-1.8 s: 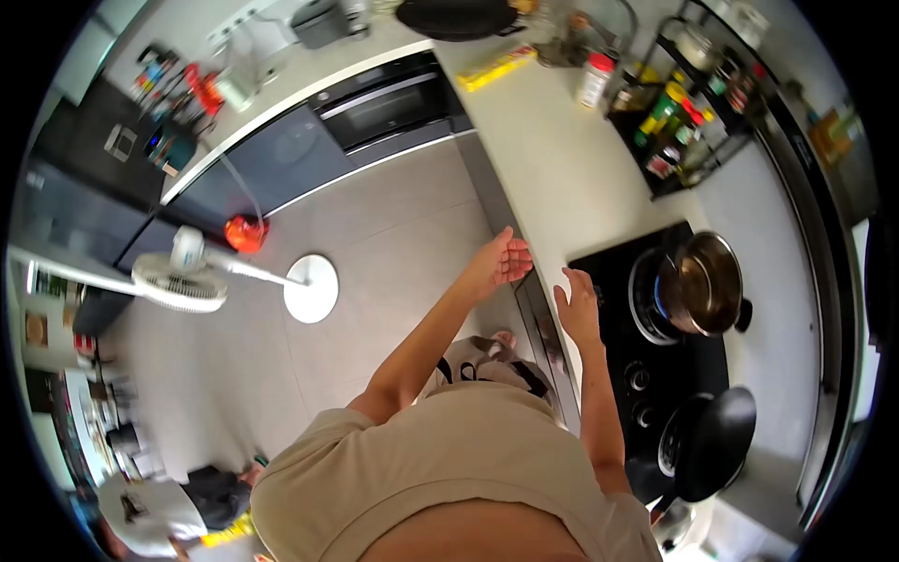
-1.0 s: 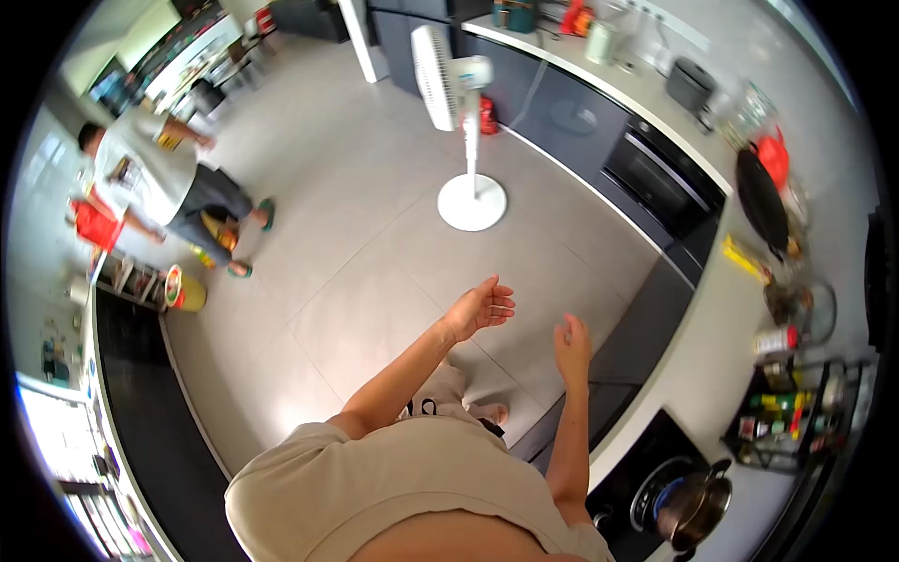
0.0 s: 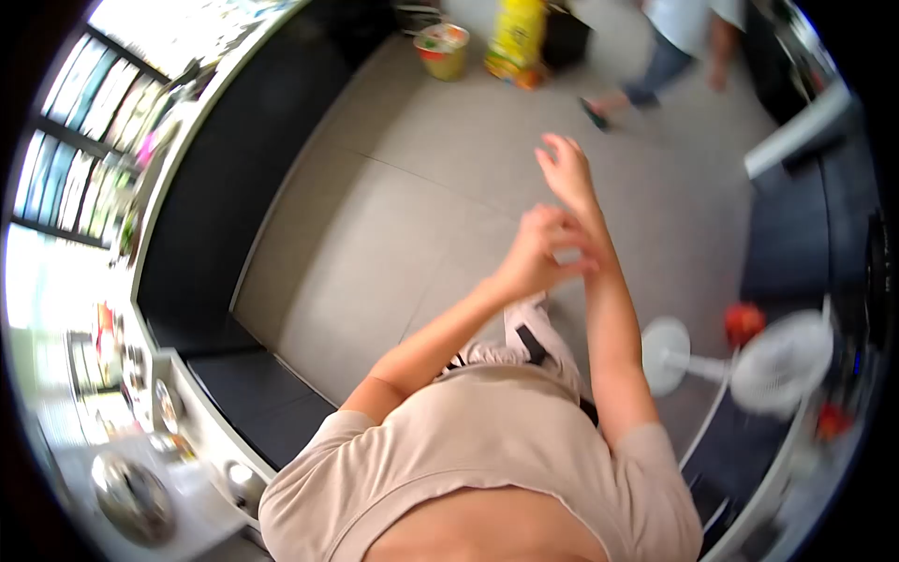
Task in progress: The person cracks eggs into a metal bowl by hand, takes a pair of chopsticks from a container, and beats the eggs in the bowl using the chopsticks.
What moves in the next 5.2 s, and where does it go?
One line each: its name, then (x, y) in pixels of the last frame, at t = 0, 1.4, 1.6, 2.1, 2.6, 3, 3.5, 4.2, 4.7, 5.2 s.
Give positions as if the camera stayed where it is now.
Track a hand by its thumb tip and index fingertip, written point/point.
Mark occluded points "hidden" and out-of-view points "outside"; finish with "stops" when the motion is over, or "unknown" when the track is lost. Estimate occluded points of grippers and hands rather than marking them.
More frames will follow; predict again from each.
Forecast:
glass pot lid with wooden knob: hidden (280, 2) (280, 2) (280, 2) (279, 2) outside outside (512, 76) (507, 326) (480, 557)
left hand: (589, 267)/(593, 252) (329, 2)/(327, 2) outside outside outside/(273, 1) outside outside (506, 56)/(521, 56) (504, 332)/(524, 336) outside
right hand: (538, 150)/(544, 137) outside outside outside outside outside outside (450, 112)/(464, 120) (394, 379)/(406, 383) (393, 552)/(401, 552)

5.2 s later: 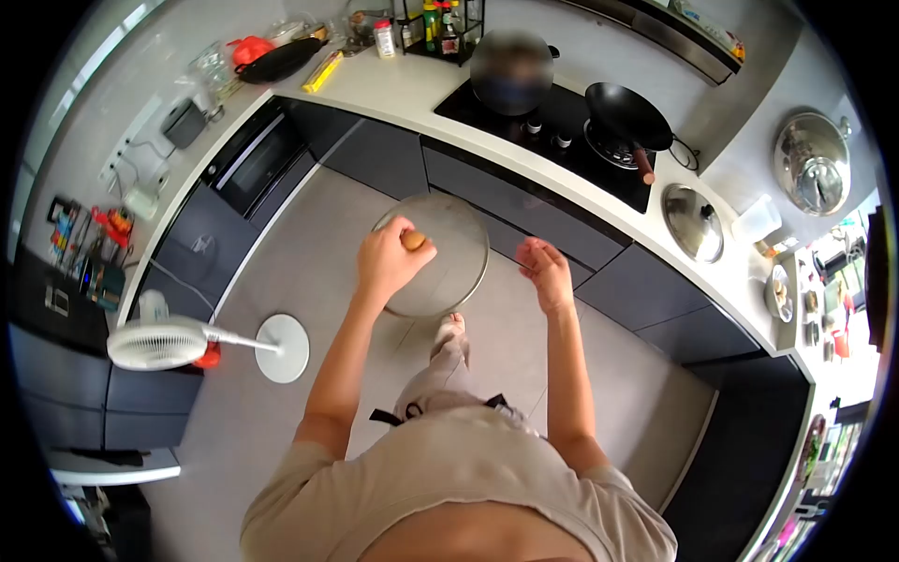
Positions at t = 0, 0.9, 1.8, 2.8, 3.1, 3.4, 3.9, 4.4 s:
glass pot lid with wooden knob: (428, 254) (515, 43) (514, 56) (533, 58) (533, 58) (533, 58) (533, 58) hidden
left hand: (428, 243)/(410, 237) (527, 30)/(518, 27) (524, 41)/(514, 38) (594, 169)/(601, 168) (618, 230)/(626, 229) (682, 295)/(687, 294) (764, 324)/(767, 323) (784, 304)/(786, 299)
right hand: (535, 245)/(526, 243) (569, 83)/(564, 85) (564, 82)/(559, 83) (606, 178)/(605, 180) (633, 231)/(631, 231) (687, 308)/(684, 306) (763, 349)/(760, 347) (792, 308)/(795, 302)

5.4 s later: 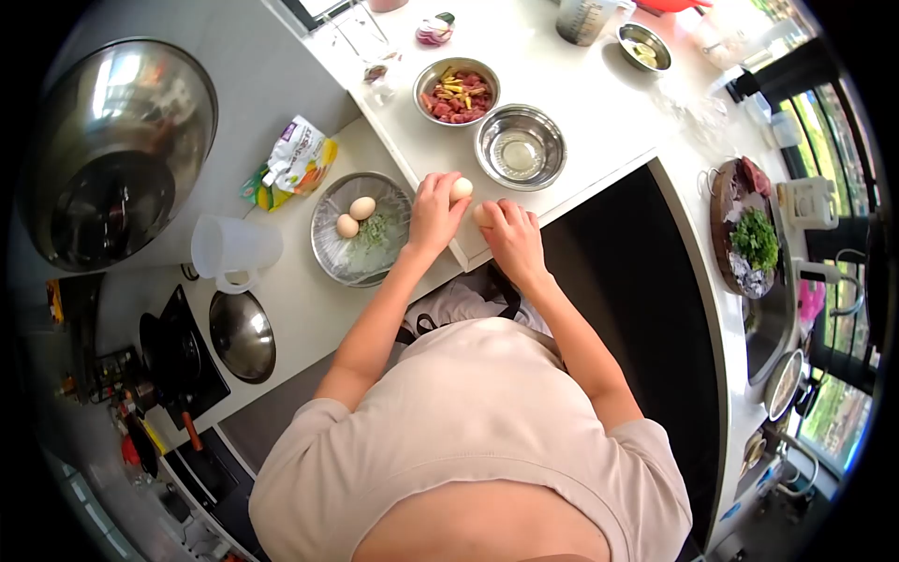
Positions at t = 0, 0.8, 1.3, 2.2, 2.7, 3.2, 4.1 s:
light brown egg: (483, 215) (522, 144) (524, 138) (554, 99) (542, 131) (731, 258) (736, 354)
light brown egg: (459, 188) (477, 155) hidden hidden hidden (684, 255) hidden
left hand: (467, 200)/(458, 174) (498, 130)/(504, 138) (529, 151)/(512, 139) (518, 137)/(510, 115) (559, 135)/(550, 131) (735, 284)/(726, 273) (764, 348)/(758, 349)
right hand: (485, 228)/(487, 205) (537, 135)/(525, 140) (532, 149)/(534, 135) (564, 124)/(558, 92) (558, 156)/(569, 144) (740, 295)/(748, 292) (748, 370)/(753, 371)

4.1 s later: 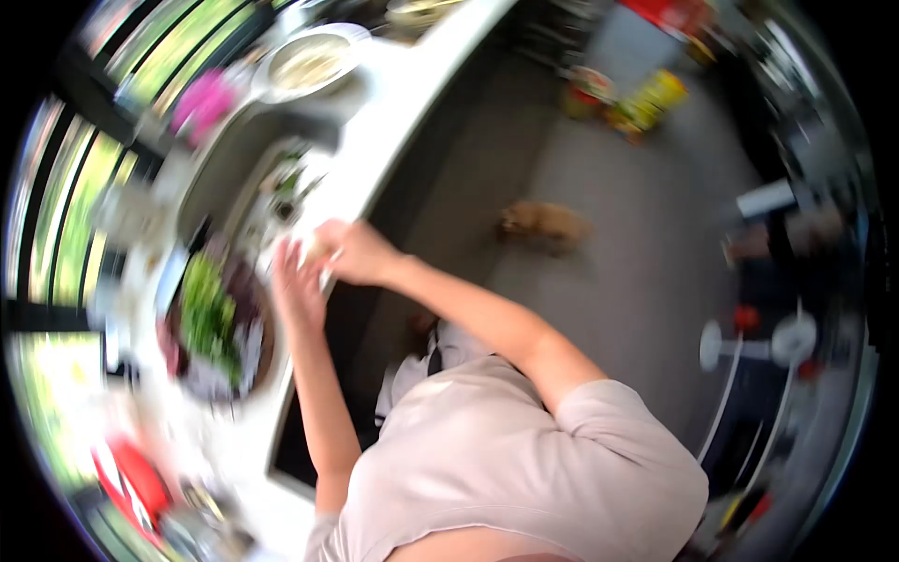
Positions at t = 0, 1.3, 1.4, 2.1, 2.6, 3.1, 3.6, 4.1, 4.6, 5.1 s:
light brown egg: hidden outside outside outside outside (307, 546) (223, 196) hidden hidden hidden
left hand: (279, 256)/(288, 238) outside outside outside outside (308, 549)/(304, 547) (280, 488)/(270, 481) outside outside outside
right hand: (321, 259)/(315, 239) outside outside outside outside (317, 547)/(297, 537) (228, 210)/(220, 181) outside outside outside

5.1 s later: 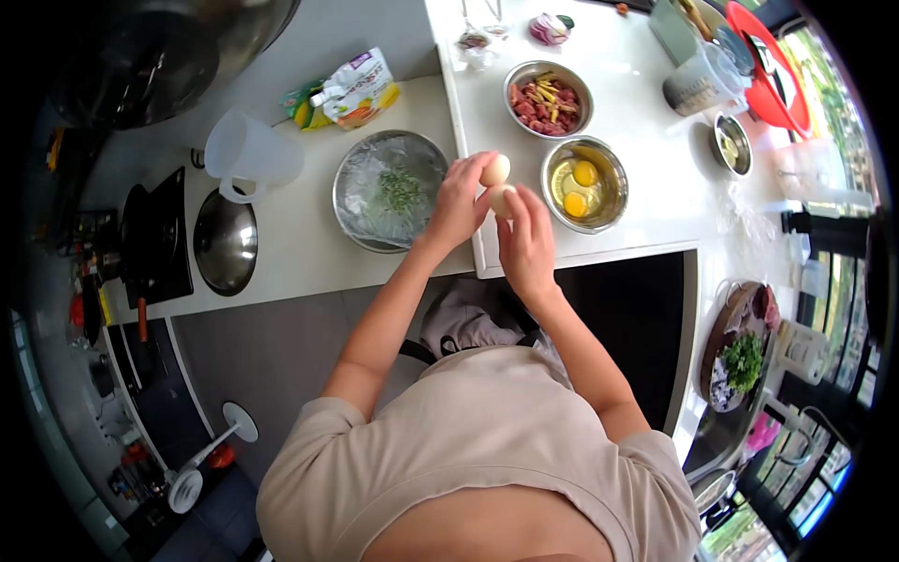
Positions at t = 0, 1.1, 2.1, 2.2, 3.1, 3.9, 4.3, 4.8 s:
light brown egg: (501, 200) (606, 184) (603, 175) (611, 169) (695, 280) hidden hidden hidden
light brown egg: (494, 169) (585, 185) (588, 178) (597, 174) (689, 277) (700, 229) (686, 248) (614, 204)
left hand: (494, 189)/(495, 155) (610, 201)/(604, 176) (604, 194)/(611, 169) (611, 190)/(622, 162) (704, 295)/(695, 268) (694, 236)/(705, 215) (689, 258)/(681, 233) (615, 212)/(609, 189)
right hand: (502, 218)/(507, 191) (625, 204)/(616, 185) (630, 203)/(628, 180) (642, 201)/(637, 179) (699, 300)/(708, 283) (741, 417)/(748, 431) (714, 312)/(730, 296) (619, 216)/(619, 190)

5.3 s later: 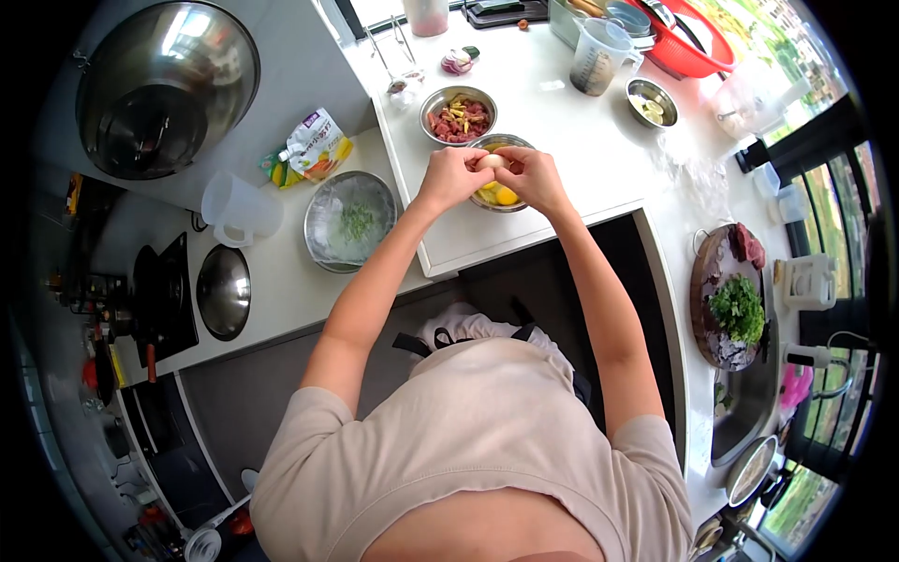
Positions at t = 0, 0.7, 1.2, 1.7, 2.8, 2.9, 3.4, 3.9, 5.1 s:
light brown egg: (490, 163) (502, 150) (533, 100) (531, 153) hidden hidden hidden hidden hidden
left hand: (493, 171)/(489, 157) (492, 160)/(496, 143) (500, 157)/(497, 142) (536, 153)/(520, 126) (728, 474)/(734, 465) (718, 500)/(724, 492) outside/(699, 558) outside outside
right hand: (493, 170)/(497, 154) (518, 164)/(510, 145) (543, 117)/(536, 88) (531, 168)/(542, 153) (717, 487)/(722, 488) (706, 513)/(709, 514) outside outside unknown

